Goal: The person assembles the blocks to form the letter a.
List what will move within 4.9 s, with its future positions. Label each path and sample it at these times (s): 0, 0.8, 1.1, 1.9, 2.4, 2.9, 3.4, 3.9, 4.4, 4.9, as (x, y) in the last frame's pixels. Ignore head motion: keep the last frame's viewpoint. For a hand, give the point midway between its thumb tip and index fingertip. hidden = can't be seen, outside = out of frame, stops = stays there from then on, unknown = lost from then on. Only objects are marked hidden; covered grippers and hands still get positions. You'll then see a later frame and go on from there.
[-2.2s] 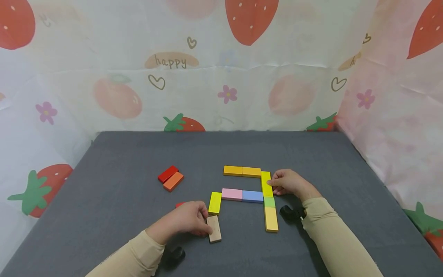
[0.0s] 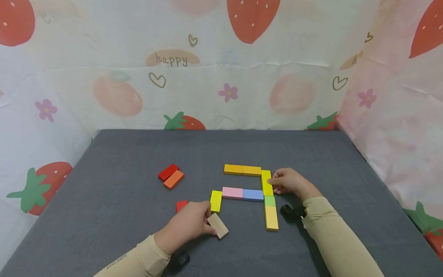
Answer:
left hand: (211, 220) (210, 203) (212, 197) (211, 198) (216, 218) (217, 219) (206, 201) (178, 175) (159, 169) (162, 170)

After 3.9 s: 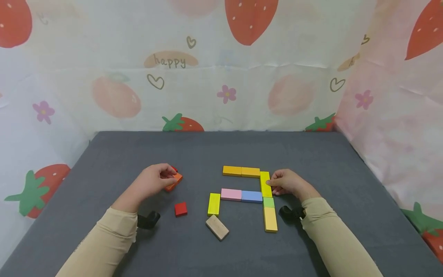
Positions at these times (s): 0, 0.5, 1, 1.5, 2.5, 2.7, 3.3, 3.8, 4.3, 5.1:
long red block: (174, 169) (174, 169) (174, 169) (170, 172) (171, 172) (171, 173) (182, 168) (211, 181) (236, 198) (244, 224)
left hand: (177, 176) (157, 170) (161, 171) (167, 172) (171, 174) (170, 174) (183, 171) (208, 182) (231, 196) (239, 218)

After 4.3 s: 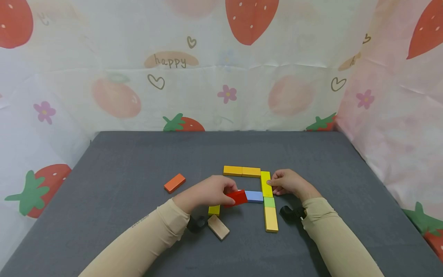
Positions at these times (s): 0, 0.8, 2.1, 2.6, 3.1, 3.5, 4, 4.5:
long red block: (236, 198) (244, 224) (241, 240) stops
left hand: (232, 196) (240, 218) (237, 229) (235, 233) (234, 233) (235, 232) (231, 221) (204, 202)

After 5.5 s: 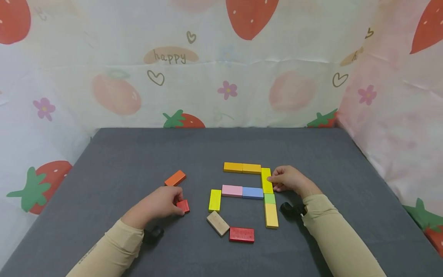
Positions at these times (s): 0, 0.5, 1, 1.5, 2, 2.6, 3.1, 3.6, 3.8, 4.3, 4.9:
long red block: (242, 235) (242, 235) (242, 235) (242, 235) (242, 235) (242, 235) (242, 235) (242, 235) (242, 235) (249, 236) (252, 237)
small red square block: (183, 206) (185, 208) (206, 200) (239, 210) (261, 225) (267, 235) stops
left hand: (182, 204) (186, 200) (204, 194) (236, 202) (254, 216) (259, 224) (258, 227) (257, 228) (254, 228) (245, 232) (249, 231)

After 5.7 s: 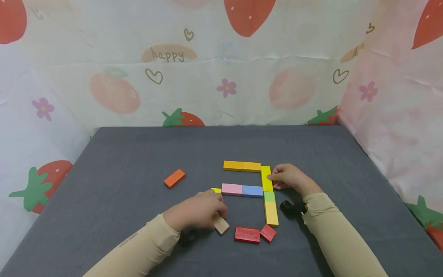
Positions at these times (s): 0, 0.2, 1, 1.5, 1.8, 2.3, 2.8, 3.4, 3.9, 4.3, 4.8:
short yellow block: (216, 191) (216, 191) (215, 200) stops
orange block: (174, 178) (174, 178) (174, 178) (174, 178) (174, 178) (175, 178) (176, 178) (179, 179) (190, 176) (228, 180) (272, 208)
left hand: (218, 219) (218, 219) (215, 201) (211, 195) (212, 197) (198, 182) (175, 171) (180, 176) (189, 172) (224, 176) (265, 201)

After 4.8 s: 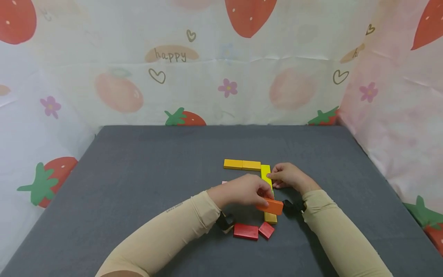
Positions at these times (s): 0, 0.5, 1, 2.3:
orange block: (271, 205) (289, 226) (290, 234) (287, 233)
left hand: (264, 199) (282, 216) (283, 222) (252, 188)

